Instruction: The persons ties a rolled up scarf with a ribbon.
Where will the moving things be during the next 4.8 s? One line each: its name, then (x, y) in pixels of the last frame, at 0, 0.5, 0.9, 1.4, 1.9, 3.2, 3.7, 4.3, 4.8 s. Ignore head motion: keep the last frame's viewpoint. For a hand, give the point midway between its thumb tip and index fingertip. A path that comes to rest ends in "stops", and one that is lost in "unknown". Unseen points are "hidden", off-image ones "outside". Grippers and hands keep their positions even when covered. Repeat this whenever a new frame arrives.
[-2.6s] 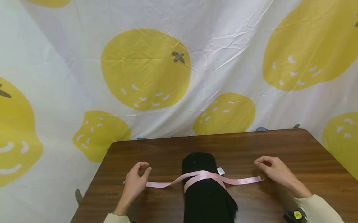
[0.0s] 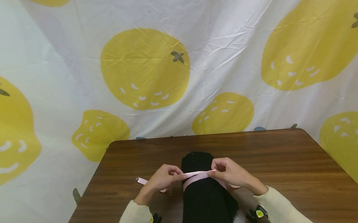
left hand: (186, 173) (185, 174) (183, 176) (179, 178) (178, 180) (179, 182) stops
right hand: (212, 171) (214, 172) (217, 172) (221, 173) (224, 175) (224, 179) (226, 180) stops

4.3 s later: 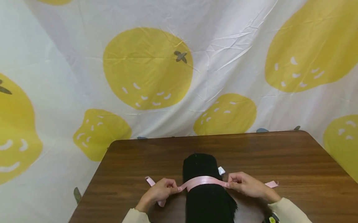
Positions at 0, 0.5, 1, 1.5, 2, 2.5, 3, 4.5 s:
left hand: (180, 186) (182, 185) (182, 180) (184, 180) (183, 181) (181, 175) (182, 171) (185, 161)
right hand: (228, 183) (228, 182) (226, 179) (226, 176) (225, 173) (225, 169) (227, 165) (220, 157)

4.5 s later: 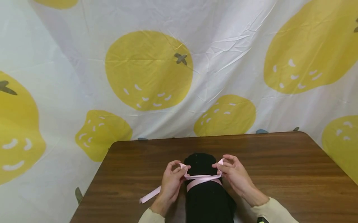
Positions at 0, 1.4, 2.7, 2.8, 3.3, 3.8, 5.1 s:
left hand: (186, 161) (200, 158) (202, 165) (202, 165) (202, 167) stops
right hand: (220, 157) (203, 165) (204, 165) (203, 165) (203, 169) (204, 170) (208, 173)

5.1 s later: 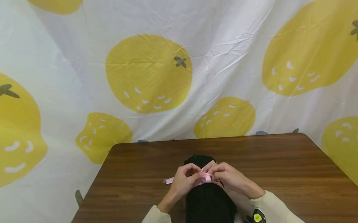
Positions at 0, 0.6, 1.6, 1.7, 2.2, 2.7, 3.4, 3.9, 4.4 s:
left hand: (204, 170) (204, 170) (203, 170) (204, 170) (204, 170) (203, 169) (198, 168) (196, 167) (194, 168)
right hand: (208, 175) (206, 174) (204, 173) (204, 171) (204, 166) (208, 163) (210, 163) (213, 159) (216, 162)

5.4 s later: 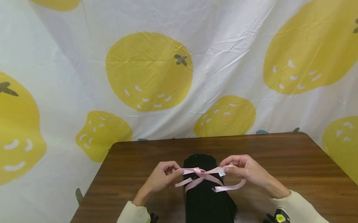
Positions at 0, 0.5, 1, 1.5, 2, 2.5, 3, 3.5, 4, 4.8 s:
pink satin ribbon: (201, 173) (201, 174) (202, 174) (201, 176) (202, 176) stops
left hand: (184, 170) (183, 169) (182, 170) (179, 172) (178, 174) (176, 175) (176, 177) (175, 181) (175, 182) (172, 180)
right hand: (222, 165) (222, 169) (225, 168) (230, 170) (235, 172) (237, 172) (240, 174) (240, 179) (240, 181) (244, 174)

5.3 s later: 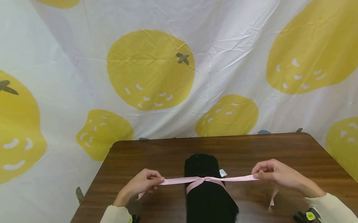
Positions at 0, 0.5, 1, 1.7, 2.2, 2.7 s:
left hand: (167, 178) (160, 177) (156, 177) (152, 177) stops
right hand: (252, 172) (258, 171) (265, 170) (274, 175) (278, 177) (279, 178)

